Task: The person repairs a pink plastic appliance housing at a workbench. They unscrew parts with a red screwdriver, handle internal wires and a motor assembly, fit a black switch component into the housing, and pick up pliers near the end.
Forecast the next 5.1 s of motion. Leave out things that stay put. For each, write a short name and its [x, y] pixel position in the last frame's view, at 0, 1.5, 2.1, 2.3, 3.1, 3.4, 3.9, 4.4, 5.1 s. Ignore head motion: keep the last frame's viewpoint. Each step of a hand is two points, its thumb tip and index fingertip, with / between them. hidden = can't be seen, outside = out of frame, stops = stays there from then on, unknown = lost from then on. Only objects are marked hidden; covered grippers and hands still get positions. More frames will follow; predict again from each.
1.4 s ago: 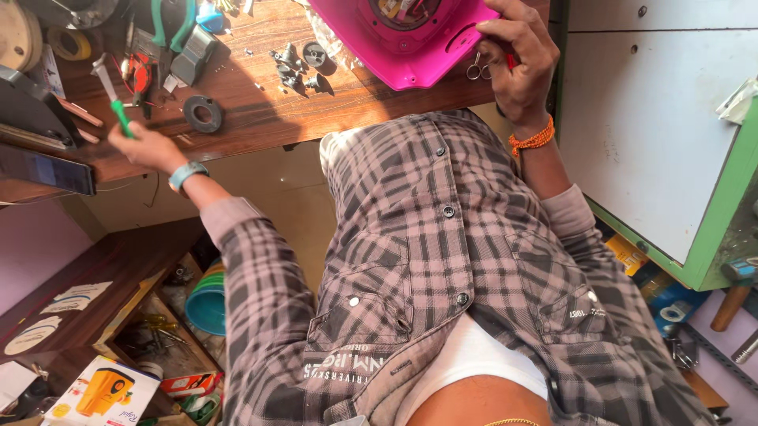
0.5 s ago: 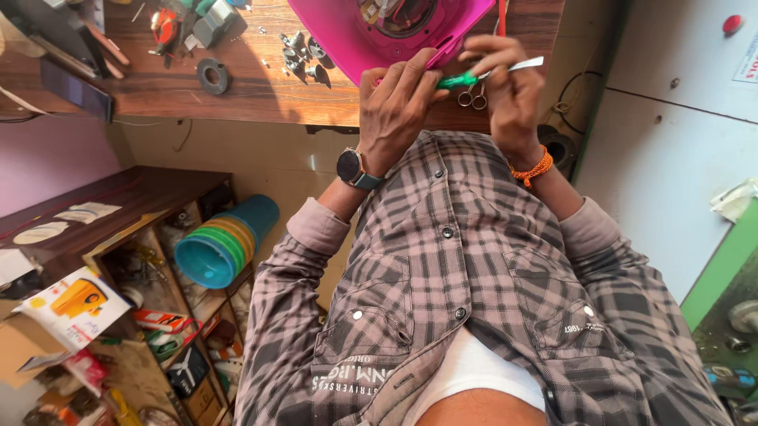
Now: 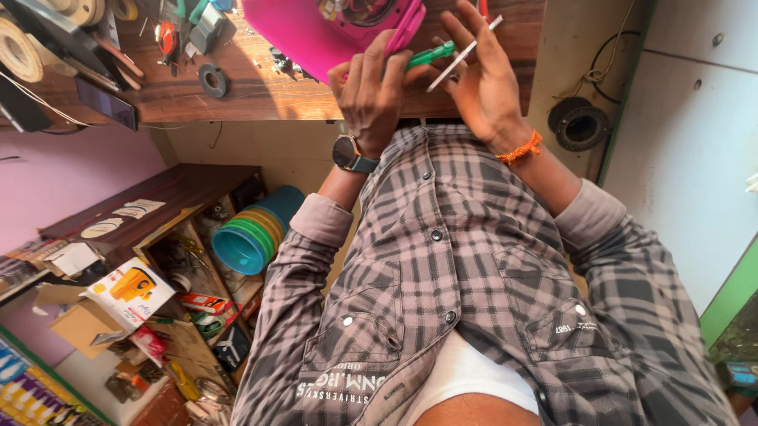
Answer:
pink plastic appliance housing: [338, 26] [346, 17] [356, 22] [357, 25] [359, 26] [360, 21] [376, 28] [353, 53] [350, 68]
green-handled screwdriver: [445, 51] [450, 64] [470, 62] [470, 64] [469, 58] [468, 53] [520, 57] [470, 50] [456, 50]
left hand: [423, 62]/[402, 51] [424, 77]/[402, 67] [445, 76]/[421, 64] [446, 77]/[422, 65] [445, 71]/[421, 57] [445, 66]/[424, 51] [439, 42]/[420, 28] [429, 54]/[422, 28] [427, 57]/[430, 39]
right hand: [502, 30]/[482, 9] [501, 39]/[496, 33] [508, 51]/[508, 7] [502, 46]/outside [506, 46]/[496, 43] [495, 39]/[472, 43] [542, 22]/[510, 13] [476, 78]/[475, 46] [479, 84]/[465, 51]

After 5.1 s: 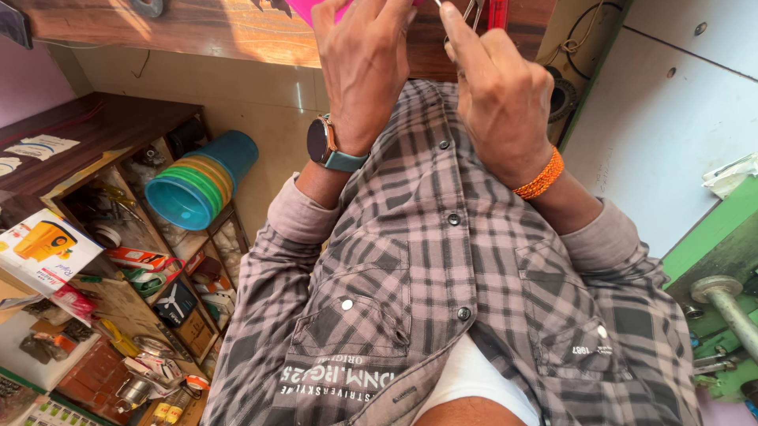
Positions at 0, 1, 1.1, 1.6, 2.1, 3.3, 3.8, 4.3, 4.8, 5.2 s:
pink plastic appliance housing: [314, 8] outside outside outside outside outside outside outside stops
green-handled screwdriver: [441, 5] hidden hidden [573, 65] [553, 98] [546, 100] [515, 67] [393, 25] stops
left hand: [406, 7]/outside outside outside outside outside outside outside [250, 9]/outside outside outside
right hand: [460, 49]/[451, 8] [479, 35]/outside [477, 34]/outside [565, 76]/[564, 59] [534, 94]/[537, 84] [528, 93]/[526, 87] [501, 76]/[511, 47] outside unknown

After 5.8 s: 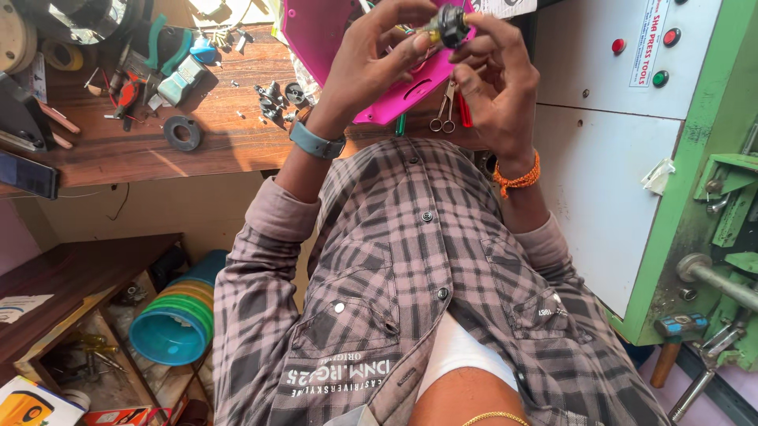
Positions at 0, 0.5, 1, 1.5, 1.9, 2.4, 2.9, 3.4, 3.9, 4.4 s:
black rotary switch with wires: [450, 26] [491, 7] outside [446, 15] [399, 18] [413, 33] [418, 33] [412, 25] [416, 32] [411, 27]
left hand: [429, 47]/[429, 8] [421, 62]/[406, 14] [464, 112]/[463, 90] [434, 65]/outside [415, 49]/outside [426, 67]/[403, 2] [425, 62]/outside [419, 59]/outside [419, 60]/outside [418, 59]/outside
right hand: [460, 64]/[482, 23] [494, 11]/outside [496, 4]/outside [451, 23]/outside [455, 20]/[441, 8] [431, 26]/[439, 18] [434, 28]/[438, 15] [430, 35]/[440, 12] [431, 30]/[440, 16] [436, 33]/[441, 14]

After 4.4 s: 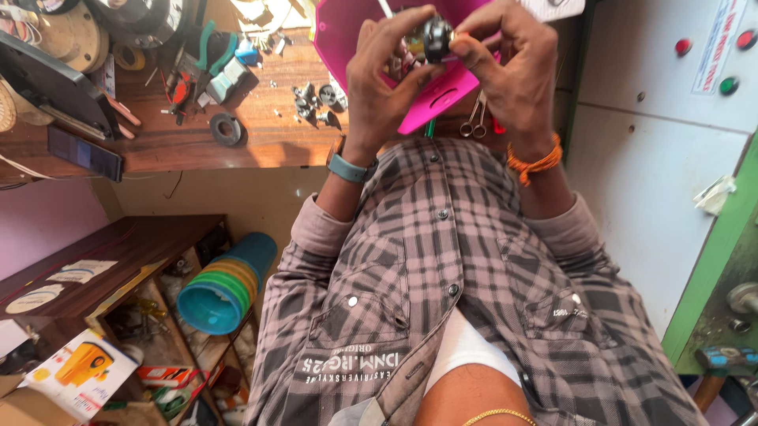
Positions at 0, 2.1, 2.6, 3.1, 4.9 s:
black rotary switch with wires: [435, 39] [407, 111] [374, 66] [417, 75] [431, 75]
left hand: [443, 69]/[422, 8] [400, 129]/[410, 90] [376, 86]/[356, 42] [432, 96]/[409, 47] [442, 94]/[429, 47]

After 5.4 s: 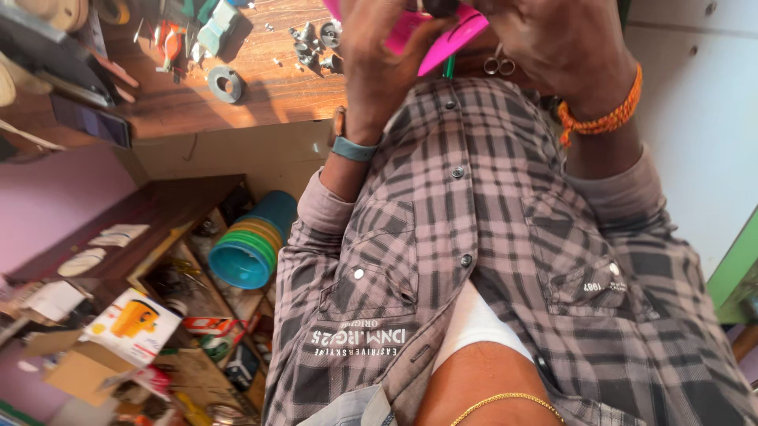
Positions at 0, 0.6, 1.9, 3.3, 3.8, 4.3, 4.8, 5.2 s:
pink plastic appliance housing: [420, 24] [420, 24] [420, 24] outside outside [373, 6] outside outside
green-handled screwdriver: [449, 66] [449, 66] [449, 66] [449, 66] [432, 52] hidden hidden hidden
black rotary switch with wires: [441, 6] outside outside hidden hidden [405, 18] stops
left hand: [440, 19]/outside [493, 2]/outside outside outside outside [295, 9]/outside [289, 16]/[285, 4] [347, 35]/outside

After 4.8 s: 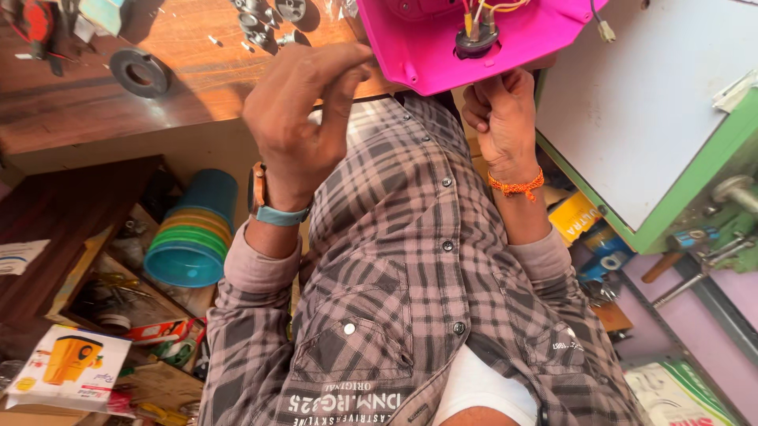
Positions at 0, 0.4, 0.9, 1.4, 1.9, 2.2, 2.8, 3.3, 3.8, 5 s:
pink plastic appliance housing: [480, 30] [483, 18] [486, 6] outside [483, 1] outside outside stops
black rotary switch with wires: [476, 40] [476, 40] [476, 40] [476, 40] [476, 40] [489, 39] [506, 30] [565, 29] [555, 61] [557, 43]
left hand: [357, 63]/[359, 51] [432, 84]/[439, 26] [428, 23]/outside [485, 97]/[484, 3] [496, 114]/outside [446, 47]/[500, 20] outside [540, 32]/[533, 4] [548, 71]/[545, 39] [516, 72]/[554, 36]
right hand: [485, 67]/[492, 95] [479, 63]/[474, 87] [462, 62]/[455, 90] [462, 67]/[448, 93] [477, 63]/[461, 97] [497, 61]/[472, 67] [574, 74]/[537, 73] [550, 83]/outside [527, 99]/[574, 15] [581, 92]/[563, 0]

